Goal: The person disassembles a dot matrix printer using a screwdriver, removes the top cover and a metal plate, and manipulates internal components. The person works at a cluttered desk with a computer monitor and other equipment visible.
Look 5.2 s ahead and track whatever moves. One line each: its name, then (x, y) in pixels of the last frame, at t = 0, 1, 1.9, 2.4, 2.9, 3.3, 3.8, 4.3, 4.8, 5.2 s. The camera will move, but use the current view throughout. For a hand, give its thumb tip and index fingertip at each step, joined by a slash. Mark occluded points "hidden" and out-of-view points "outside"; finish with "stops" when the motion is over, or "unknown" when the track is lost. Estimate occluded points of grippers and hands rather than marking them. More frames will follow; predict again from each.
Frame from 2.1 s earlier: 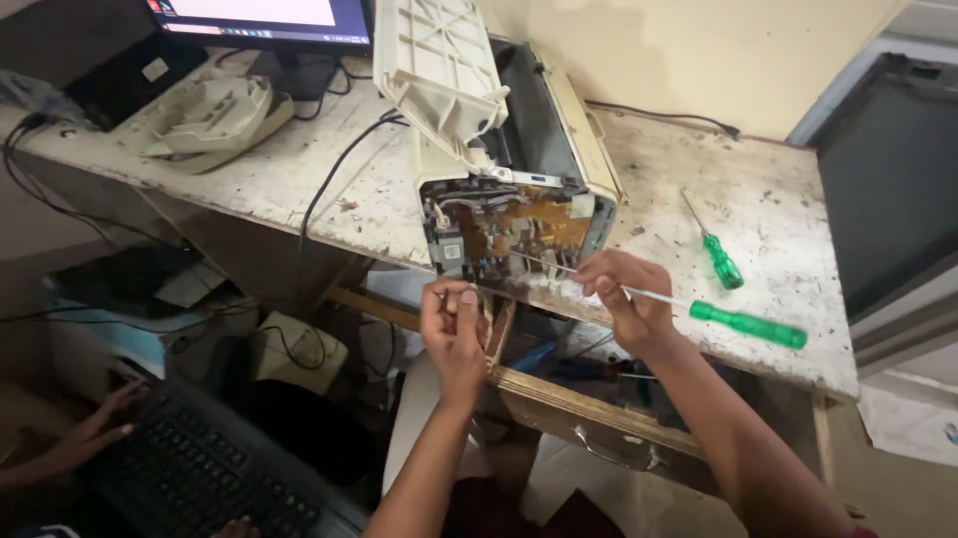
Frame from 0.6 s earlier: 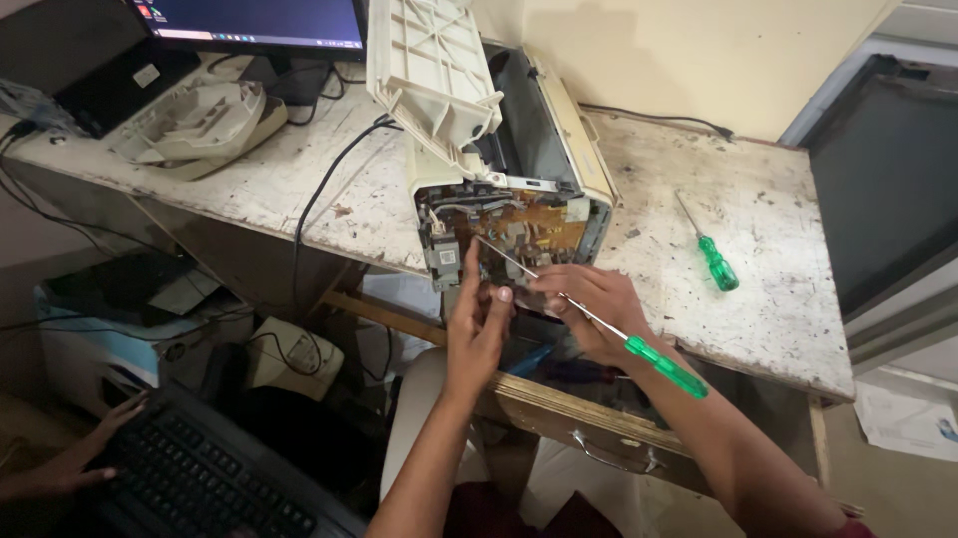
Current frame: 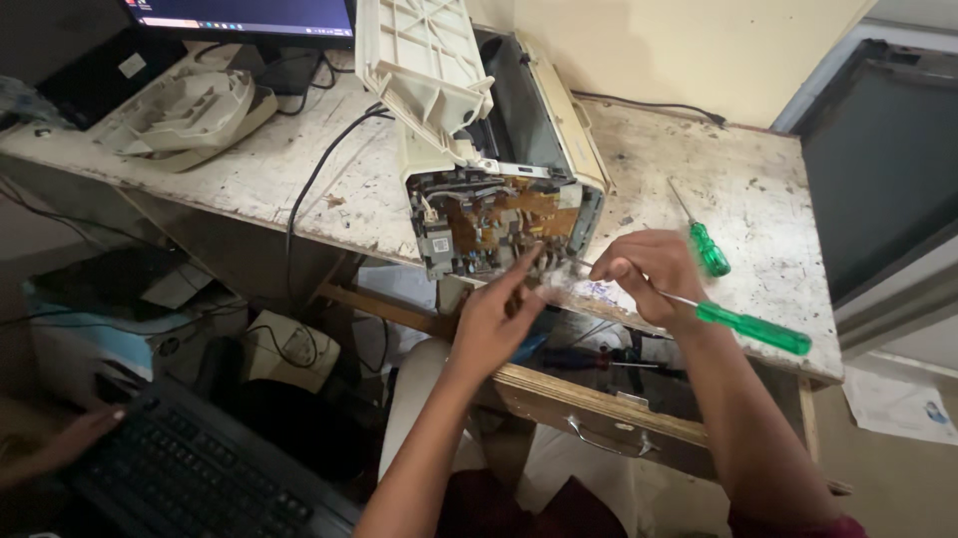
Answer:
long green-handled screwdriver: (692, 305) (715, 321) (698, 336) (672, 338) (684, 332) (692, 333) (692, 332) (693, 334) (684, 331) (674, 336)
left hand: (543, 294)/(532, 245) (558, 309)/(541, 248) stops
right hand: (611, 260)/(602, 277) (662, 264)/(635, 275) (642, 282)/(630, 286) (589, 279)/(607, 286) (603, 264)/(628, 274) (621, 265)/(643, 275) (621, 260)/(638, 273) (620, 261)/(645, 276) (608, 265)/(637, 277) (592, 270)/(623, 276)

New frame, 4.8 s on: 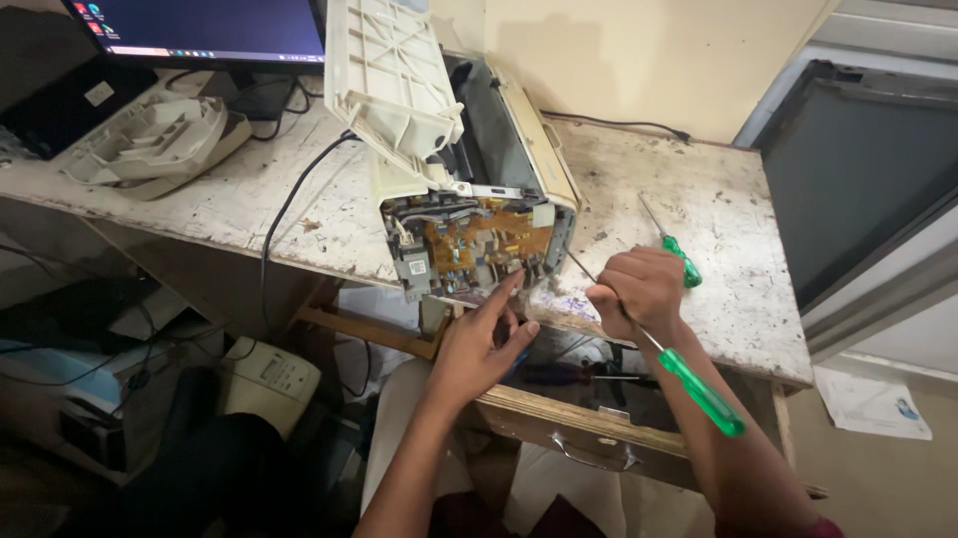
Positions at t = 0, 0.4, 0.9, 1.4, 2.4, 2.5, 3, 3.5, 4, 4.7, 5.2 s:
long green-handled screwdriver: (656, 344) (646, 349) (649, 358) (644, 365) (632, 360) stops
left hand: (534, 328)/(517, 268) (534, 326)/(515, 267) (536, 328)/(517, 267) (536, 331)/(519, 271) (535, 328)/(518, 269) (535, 327)/(517, 268) (535, 327)/(519, 270) (537, 331)/(519, 270) (538, 329)/(520, 269) (544, 284)/(513, 219) (550, 281)/(524, 221)
right hand: (579, 282)/(609, 292) (563, 287)/(595, 291) (572, 296)/(603, 303) (560, 307)/(597, 308) (550, 298)/(581, 302) (551, 300)/(582, 303) (549, 306)/(586, 309) (552, 308)/(588, 311) (553, 303)/(588, 310) stops

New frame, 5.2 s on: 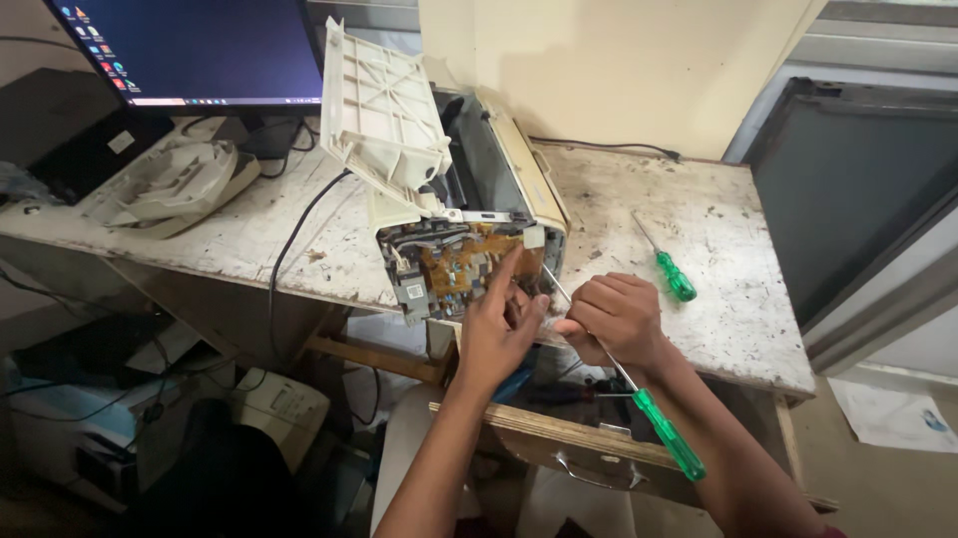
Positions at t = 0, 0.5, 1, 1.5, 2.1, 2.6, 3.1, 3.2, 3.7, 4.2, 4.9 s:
long green-handled screwdriver: (626, 375) (621, 376) (642, 320) (641, 323) (647, 358) (657, 342) (654, 352) (653, 346) (653, 344) (657, 340) (657, 313)
left hand: (543, 300)/(515, 243) (542, 304)/(516, 247) (544, 315)/(538, 294) (547, 327)/(527, 324) (544, 322)/(530, 320) (543, 322)/(533, 321) (544, 322)/(532, 321) (544, 322)/(531, 320) (543, 320)/(532, 319) (537, 318)/(525, 319) (509, 320)/(497, 312)
right hand: (545, 318)/(577, 321) (541, 329)/(574, 326) (577, 287)/(593, 315) (571, 283)/(586, 308) (574, 288)/(600, 301) (583, 281)/(603, 308) (581, 282)/(595, 309) (578, 282)/(597, 311) (580, 279)/(591, 306) (586, 281)/(597, 312) (585, 263)/(583, 303)

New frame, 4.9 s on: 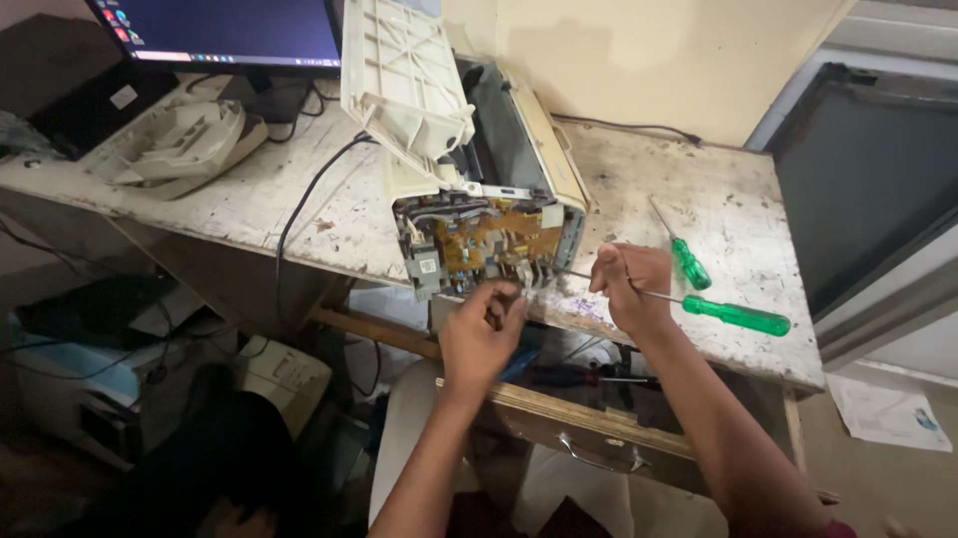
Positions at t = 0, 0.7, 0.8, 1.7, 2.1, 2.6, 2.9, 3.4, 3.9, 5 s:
long green-handled screwdriver: (677, 300) (684, 344) (697, 378) (567, 487) (558, 489) (578, 471) (676, 391) (656, 238) (670, 229) (658, 241)
left hand: (522, 301)/(510, 292) (519, 310)/(513, 305) (514, 324)/(510, 323) (493, 358)/(485, 334) (493, 357)/(484, 330) (508, 343)/(497, 323) (533, 310)/(524, 297) (562, 296)/(550, 278) (583, 291)/(559, 287) (343, 331)/(319, 301)
right hand: (606, 246)/(600, 287) (599, 287)/(614, 315) (598, 315)/(621, 338) (519, 414)/(541, 418) (509, 423)/(531, 425) (530, 395)/(552, 404) (649, 289)/(643, 310) (631, 189)/(634, 194) (646, 182)/(646, 189) (626, 197)/(627, 199)

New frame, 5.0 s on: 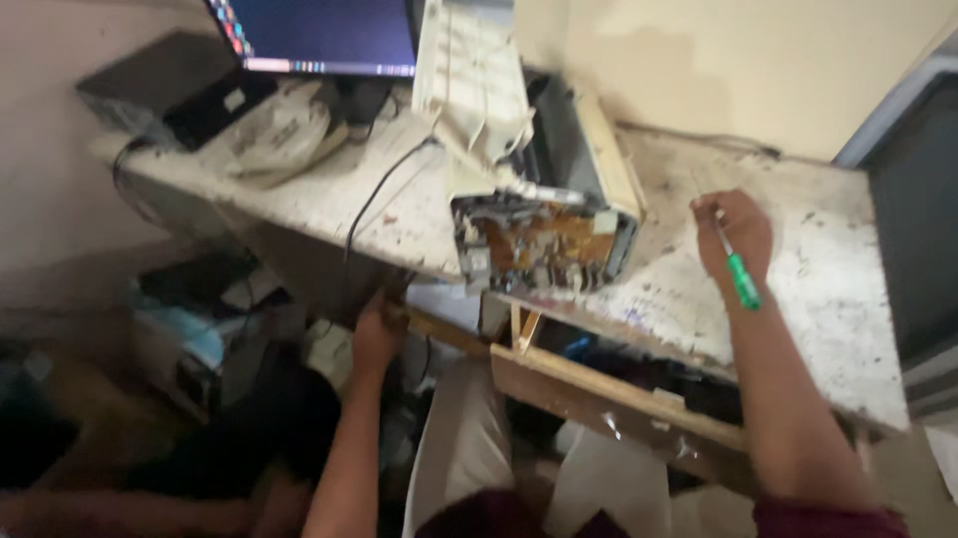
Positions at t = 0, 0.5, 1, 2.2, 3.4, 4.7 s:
long green-handled screwdriver: (729, 251) (752, 256) (717, 275) (737, 246) (856, 159) (745, 225)
beige printer with open lid: (539, 182) (539, 182) (538, 179) (532, 173) (578, 179) (574, 181)
left hand: (407, 313)/(389, 283) (407, 226)/(407, 212) (468, 151)/(475, 120) (629, 171)/(612, 122) (619, 254)/(593, 147) (619, 232)/(583, 183)
right hand: (698, 203)/(699, 205) (696, 198)/(696, 212) (644, 245)/(669, 236) (710, 206)/(715, 209) (794, 180)/(798, 204) (749, 300)/(767, 284)

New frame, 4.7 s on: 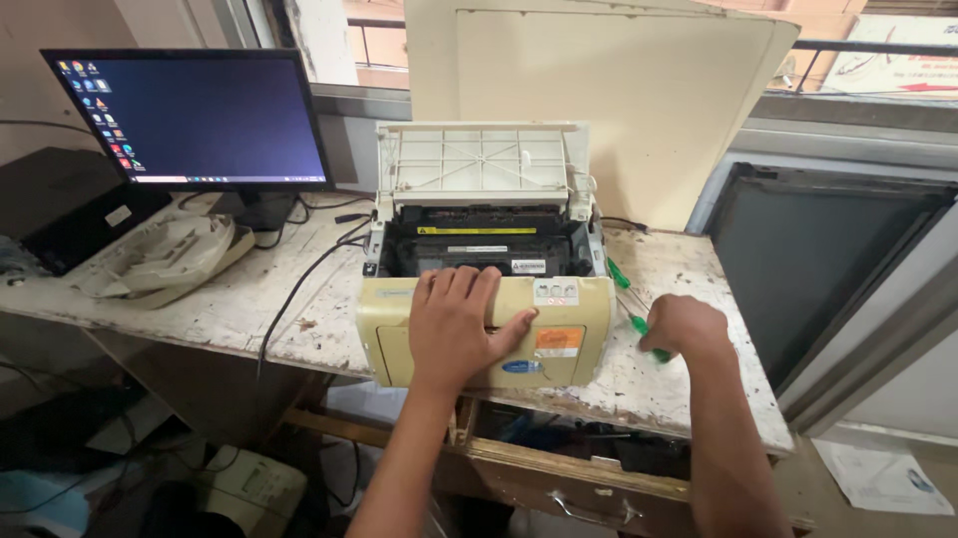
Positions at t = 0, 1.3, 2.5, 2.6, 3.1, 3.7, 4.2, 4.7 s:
short green-handled screwdriver: (641, 324) (600, 138) (590, 139) (595, 138) (597, 139) (612, 128) (595, 144) (598, 141)
left hand: (531, 311)/(492, 273) (514, 296)/(486, 271) (518, 297)/(492, 271) (515, 295)/(489, 269) (511, 298)/(489, 276) (580, 165)/(579, 155) (595, 179)/(587, 171) (599, 179)/(591, 170)
right hand: (645, 352)/(654, 335) (625, 97)/(640, 65) (614, 60)/(608, 78) (591, 71)/(619, 69) (593, 86)/(610, 70) (617, 71)/(625, 65) (589, 89)/(600, 77) (600, 97)/(607, 65)

